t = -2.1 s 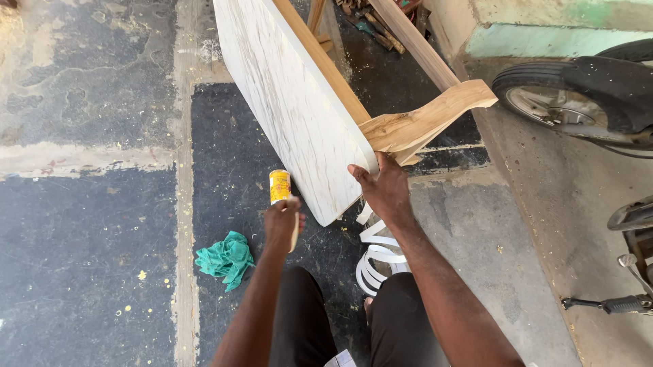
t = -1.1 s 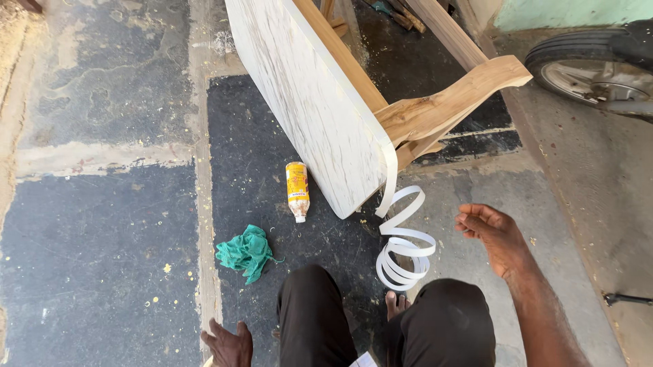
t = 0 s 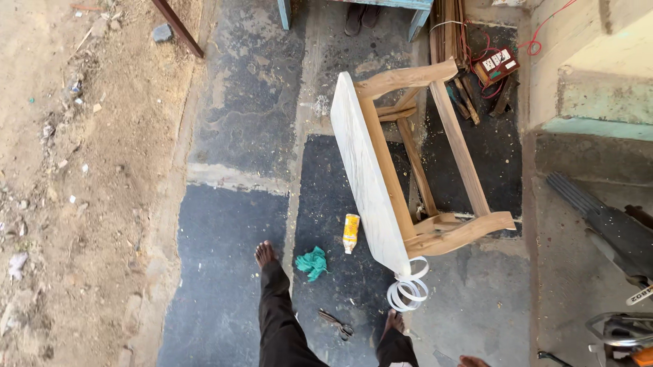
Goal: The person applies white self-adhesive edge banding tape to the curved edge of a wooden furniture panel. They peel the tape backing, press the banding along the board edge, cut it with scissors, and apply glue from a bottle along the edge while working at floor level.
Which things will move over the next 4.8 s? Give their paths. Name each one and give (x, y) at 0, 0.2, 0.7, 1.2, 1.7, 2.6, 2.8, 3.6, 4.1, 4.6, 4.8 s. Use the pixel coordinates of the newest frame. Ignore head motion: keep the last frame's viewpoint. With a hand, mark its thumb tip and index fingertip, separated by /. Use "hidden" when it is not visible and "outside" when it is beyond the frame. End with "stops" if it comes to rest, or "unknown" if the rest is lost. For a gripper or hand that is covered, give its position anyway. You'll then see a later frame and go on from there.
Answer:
wooden table with white marble-pattern top: (403, 168) (403, 168) (403, 168) (403, 168) (390, 183) (371, 213) (378, 248) (394, 266) (437, 203) (430, 176) (426, 163)
coiled white edge banding strip: (408, 288) (408, 288) (408, 288) (408, 288) (408, 288) (410, 312) (414, 321) (408, 329) (439, 324) (428, 302) (429, 285)
left hand: (264, 333)/(260, 325) (205, 324)/(206, 319) (125, 225)/(128, 223) (186, 188)/(185, 193) (333, 110)/(332, 110) (342, 112)/(335, 95) (352, 131)/(338, 127) (385, 164)/(370, 160) (423, 147)/(417, 167) (390, 106)/(391, 119) (387, 95)/(395, 103)
right hand: (455, 337)/(454, 340) (420, 334)/(420, 338) (338, 320)/(341, 326) (327, 319)/(328, 325) (403, 304)/(397, 316) (421, 329)/(427, 318) (415, 364)/(427, 362) (413, 361)/(426, 366) (433, 190)/(442, 189) (420, 101)/(438, 122) (422, 83)/(439, 107)

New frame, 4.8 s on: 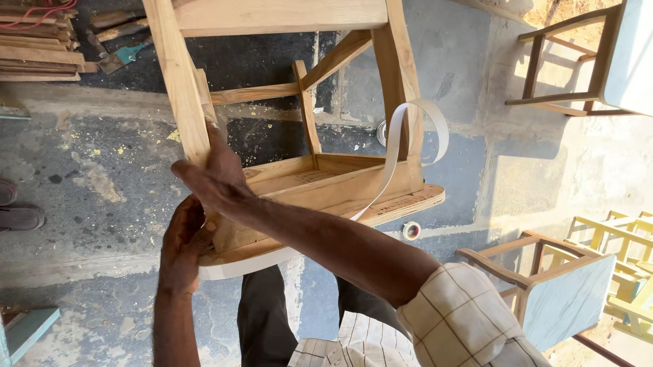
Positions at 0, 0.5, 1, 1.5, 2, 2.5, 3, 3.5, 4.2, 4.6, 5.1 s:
wooden table with white marble-pattern top: (306, 153) (295, 143) (297, 102) stops
coiled white edge banding strip: (413, 133) (414, 124) (400, 138) (424, 143) (437, 142) (462, 152) (480, 114) (468, 138) (491, 157) (499, 134) (479, 148)
left hand: (215, 224)/(207, 193) (209, 206)/(204, 188) (407, 152)/(398, 102) (453, 162)/(434, 157) (469, 143)/(508, 116) (488, 146)/(504, 118) (528, 149)/(551, 117) (591, 131)/(563, 121) outside/(623, 102) (620, 110)/(561, 124) (536, 171)/(515, 159)
right hand: (186, 173)/(209, 125) (340, 139)/(355, 103) (466, 124)/(460, 116) (525, 134)/(522, 126) (536, 163)/(525, 148) (623, 155)/(607, 155) (614, 134)/(596, 137) outside outside (533, 140)/(568, 105) (613, 123)/(620, 114)

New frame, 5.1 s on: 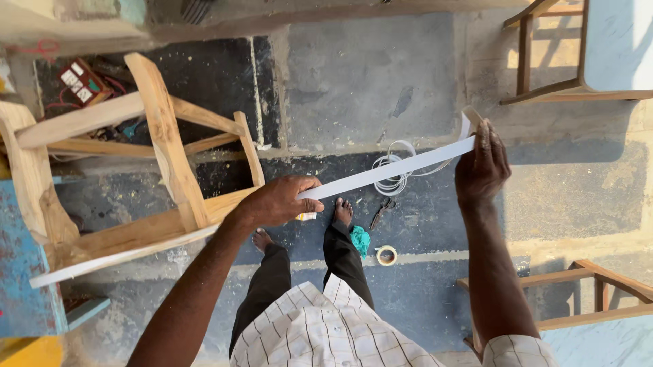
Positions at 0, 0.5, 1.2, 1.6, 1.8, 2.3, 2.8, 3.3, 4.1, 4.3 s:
coiled white edge banding strip: (393, 170) (331, 179) (291, 196) (288, 192) (288, 183) (310, 166) (250, 212) (228, 224) (241, 223) (236, 226)
left hand: (323, 209)/(316, 196) (276, 193)/(273, 183) (190, 210)/(182, 191) (169, 223)/(160, 214) (215, 218)/(206, 202) (186, 210)/(184, 200) (165, 220)/(161, 211) (101, 260)/(82, 255) outside outside
right hand: (482, 134)/(486, 122) (399, 134)/(406, 105) (283, 180)/(276, 164) (289, 169)/(294, 171) (307, 187)/(311, 175) (332, 162)/(328, 141) (244, 195)/(244, 176) (355, 286)/(359, 278) (150, 237)/(150, 220) (143, 236)/(141, 219)

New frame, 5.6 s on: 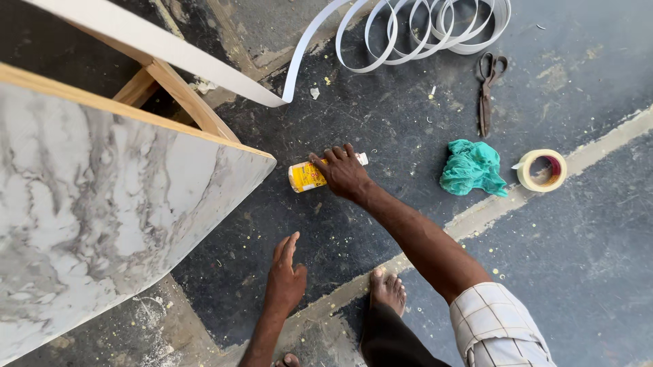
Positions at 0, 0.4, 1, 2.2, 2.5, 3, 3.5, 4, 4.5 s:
glue bottle with yellow label: (322, 172) (194, 295) hidden hidden hidden hidden hidden hidden hidden
left hand: (304, 256)/(295, 222) (213, 255)/(224, 227) unknown
right hand: (323, 177)/(300, 148) (257, 268)/(227, 216) unknown

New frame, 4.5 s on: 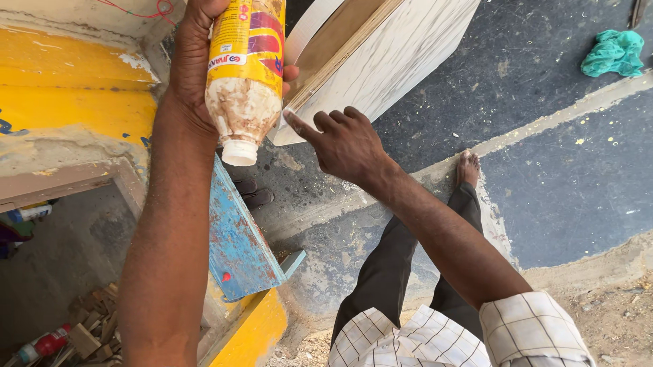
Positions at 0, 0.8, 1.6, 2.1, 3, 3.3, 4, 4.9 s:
glue bottle with yellow label: (246, 71) (260, 63) (265, 35) outside outside outside outside outside
left hand: outside/(264, 15) outside/(281, 9) outside outside outside outside outside outside
right hand: (319, 147)/(287, 116) (325, 127)/(301, 87) (353, 162)/(311, 101) (326, 138)/(318, 130) (377, 139)/(366, 77) (337, 131)/(330, 80) (347, 99)/(352, 105) (407, 136)/(387, 73)

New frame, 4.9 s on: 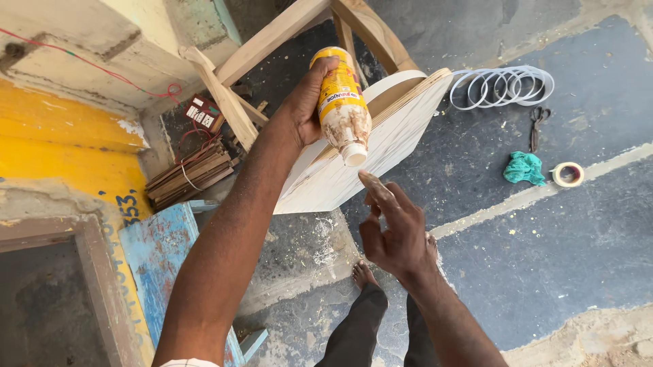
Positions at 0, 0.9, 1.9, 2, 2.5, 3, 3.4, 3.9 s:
left hand: (336, 57)/(355, 73) (339, 71)/(354, 82) (331, 71)/(348, 76) (330, 71)/(346, 76) (330, 72)/(346, 77) (331, 71)/(347, 74) (329, 67)/(351, 78) (337, 78)/(352, 83)
right hand: (381, 217)/(369, 173) (386, 226)/(381, 177) (348, 171)/(339, 148) (352, 168)/(349, 153) (320, 210)/(306, 178) (308, 223)/(297, 191) (376, 209)/(374, 179) (369, 194)/(365, 192)

